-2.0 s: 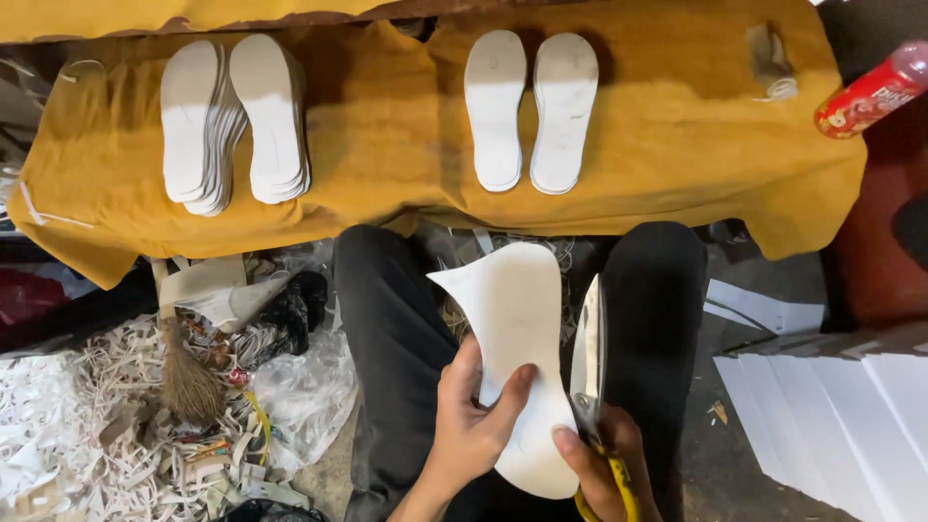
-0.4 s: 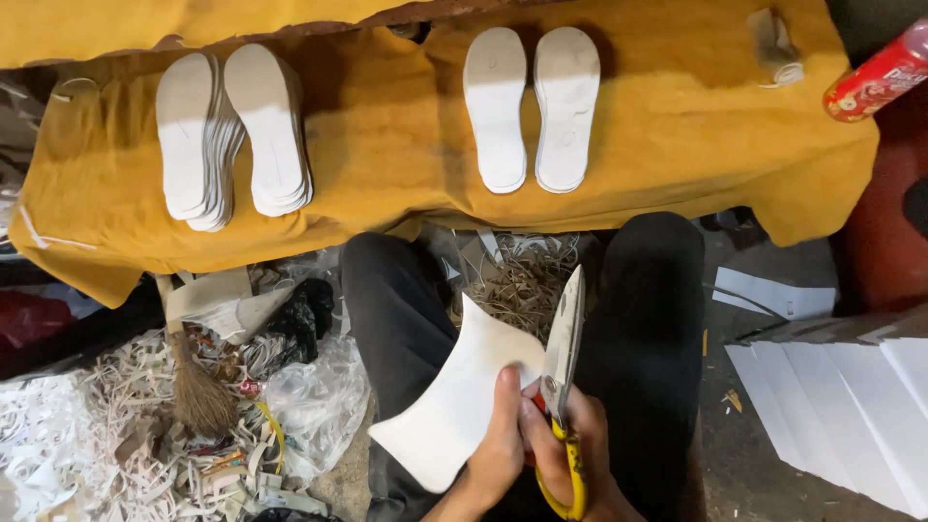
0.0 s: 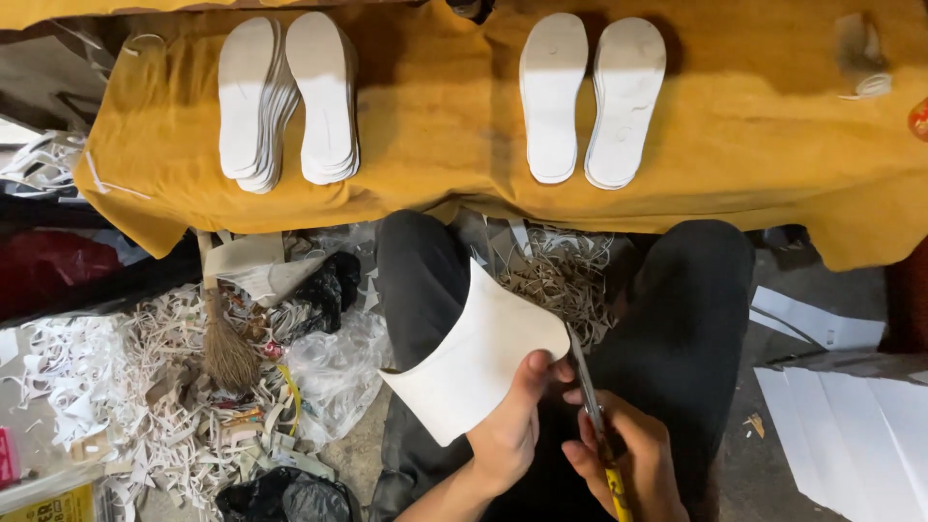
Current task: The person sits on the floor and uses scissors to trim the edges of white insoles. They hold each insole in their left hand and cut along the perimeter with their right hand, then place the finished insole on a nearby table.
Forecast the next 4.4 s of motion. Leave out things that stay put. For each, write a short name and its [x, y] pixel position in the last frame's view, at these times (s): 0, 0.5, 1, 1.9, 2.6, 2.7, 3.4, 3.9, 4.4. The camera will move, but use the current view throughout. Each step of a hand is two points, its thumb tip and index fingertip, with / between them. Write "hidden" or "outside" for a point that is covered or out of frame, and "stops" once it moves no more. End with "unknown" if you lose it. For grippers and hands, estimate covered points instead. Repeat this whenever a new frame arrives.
left hand: [538, 353]/[558, 370] [531, 359]/[556, 393] [532, 351]/[548, 383] [541, 348]/[557, 378] [539, 342]/[557, 370] [542, 341]/[558, 370] [539, 336]/[555, 371] [541, 338]/[558, 375] [548, 342]/[560, 384]
right hand: [568, 443]/[568, 403] [569, 453]/[576, 417] [571, 454]/[574, 415] [577, 457]/[582, 423] [580, 467]/[576, 413] [580, 466]/[576, 411] [565, 455]/[582, 423] [564, 458]/[587, 422] [568, 460]/[594, 425]

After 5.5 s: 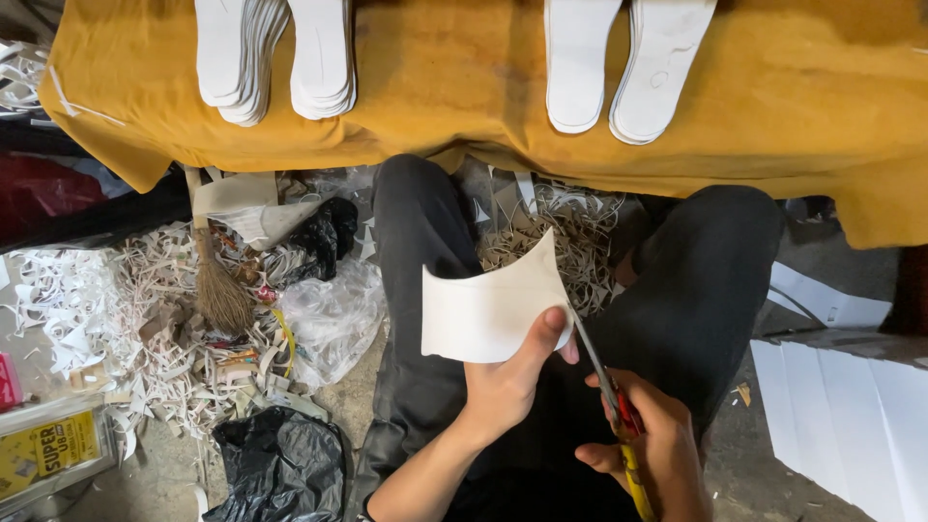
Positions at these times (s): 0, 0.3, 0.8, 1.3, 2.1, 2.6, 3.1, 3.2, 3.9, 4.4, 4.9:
white insole: [490, 310] [495, 309] [500, 306] [507, 305] [496, 304] [465, 272] [470, 274] [451, 256] [475, 262] [459, 261] [463, 260]
yellow-handled scissors: [615, 406] [618, 406] [622, 407] [626, 411] [636, 416] [632, 419] [628, 419] [630, 419] [633, 419] [632, 418] [635, 426]
left hand: [555, 306]/[568, 353] [563, 309]/[570, 348] [563, 306]/[571, 357] [562, 313]/[571, 350] [572, 344]/[557, 375] [526, 305]/[525, 329] [543, 310]/[549, 300] [543, 310]/[546, 297] [558, 319]/[559, 301] [537, 315]/[498, 261] [535, 314]/[491, 256]
right hand: [578, 449]/[593, 386] [579, 444]/[601, 400] [583, 441]/[613, 395] [587, 443]/[616, 397] [595, 460]/[623, 399] [594, 452]/[621, 408] [589, 451]/[615, 411] [588, 452]/[616, 412] [592, 445]/[622, 408] [609, 460]/[611, 412] [629, 485]/[612, 429]

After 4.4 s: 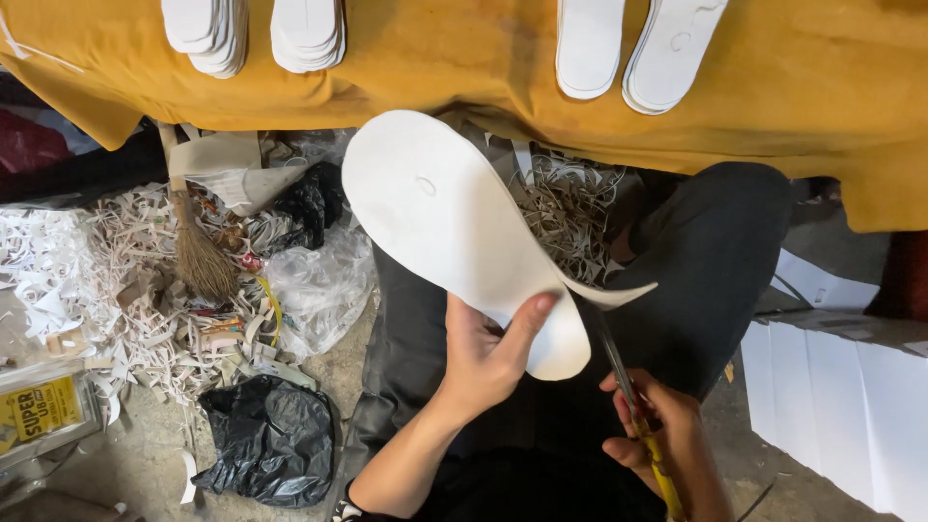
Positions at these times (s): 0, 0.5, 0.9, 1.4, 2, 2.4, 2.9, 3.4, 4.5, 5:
white insole: [461, 238] [464, 237] [492, 244] [503, 250] [515, 256] [522, 262] [512, 249] [509, 258] [525, 265] [535, 278]
yellow-handled scissors: [631, 402] [634, 411] [628, 410] [620, 407] [619, 410] [619, 414] [614, 411] [610, 405] [618, 394] [628, 393]
left hand: [544, 299]/[503, 239] [542, 298]/[495, 232] [562, 313]/[535, 253] [572, 321]/[550, 263] [581, 330]/[565, 289] [590, 340]/[576, 298] [548, 282]/[524, 329] [553, 296]/[537, 338] [568, 304]/[546, 344] [574, 315]/[538, 356]
right hand: [606, 444]/[608, 395] [628, 471]/[609, 412] [621, 459]/[598, 403] [593, 442]/[599, 406] [585, 441]/[603, 419] [593, 446]/[592, 400] [580, 444]/[598, 406] [567, 437]/[593, 383] [573, 427]/[602, 389] [577, 429]/[611, 382]

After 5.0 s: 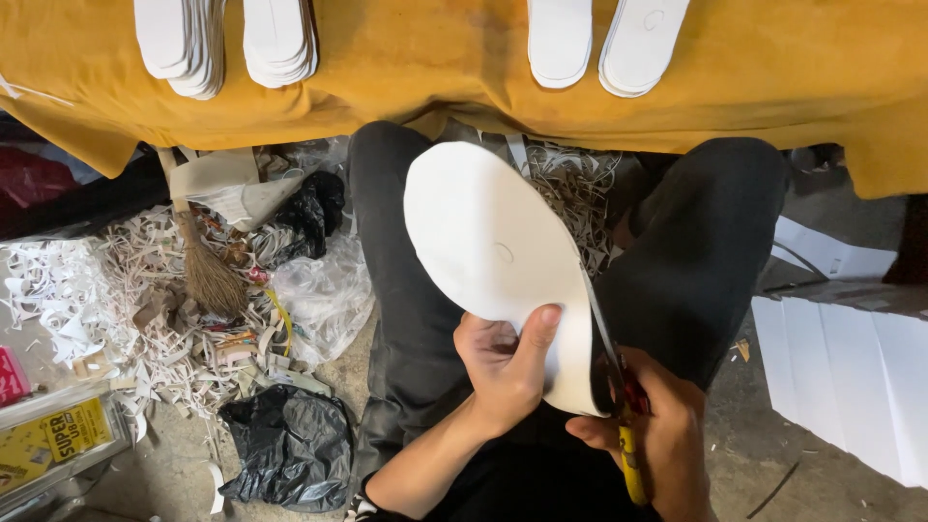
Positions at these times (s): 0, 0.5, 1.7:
white insole: [508, 274] [502, 299] [520, 297]
left hand: [548, 309]/[517, 353] [538, 293]/[520, 263] [555, 297]/[541, 274]

